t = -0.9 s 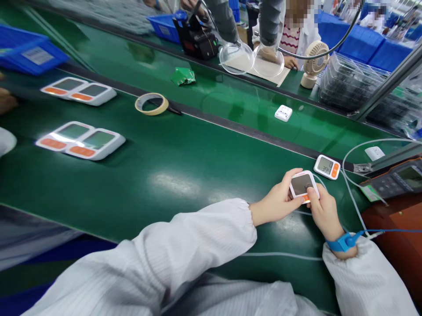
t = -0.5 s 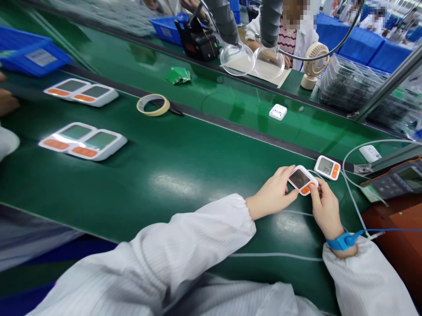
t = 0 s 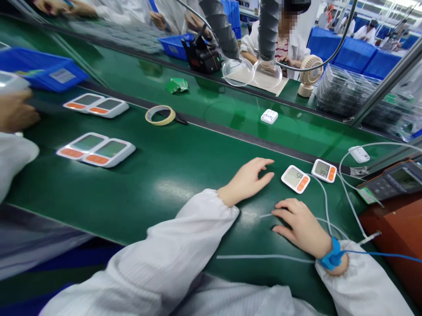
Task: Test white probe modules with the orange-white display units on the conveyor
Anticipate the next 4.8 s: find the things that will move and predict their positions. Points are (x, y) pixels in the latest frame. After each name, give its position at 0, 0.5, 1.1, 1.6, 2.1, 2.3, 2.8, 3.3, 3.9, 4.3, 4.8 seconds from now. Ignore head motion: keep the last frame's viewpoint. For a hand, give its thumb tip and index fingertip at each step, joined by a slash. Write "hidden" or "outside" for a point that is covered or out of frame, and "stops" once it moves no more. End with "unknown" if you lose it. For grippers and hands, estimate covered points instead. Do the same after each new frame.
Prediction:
orange-white display unit: (109, 153) (118, 148) (270, 189) (283, 192) (284, 196) (284, 197) (285, 196) (284, 197) (285, 197) (286, 197) (290, 190)
thin gray tube: (290, 213) (296, 208) (304, 203) (308, 209) (296, 208) (305, 212) (297, 210) (299, 211) (300, 213) (302, 216) (315, 196)
left hand: (272, 174)/(274, 163) (145, 149)/(119, 144) (269, 199)/(274, 171) (286, 197)/(294, 180) (290, 200)/(299, 183) (291, 200)/(299, 182) (290, 201)/(302, 187) (289, 199)/(301, 184) (290, 202)/(302, 187) (293, 205)/(302, 187) (296, 200)/(288, 172)
right hand: (276, 223)/(273, 214) (286, 206)/(281, 207) (298, 202)/(295, 200) (298, 206)/(296, 204) (296, 210)/(293, 210) (296, 208)/(294, 210) (295, 210)/(292, 212) (295, 210)/(292, 209) (295, 210)/(293, 214) (293, 210)/(292, 215) (286, 215)/(291, 195)

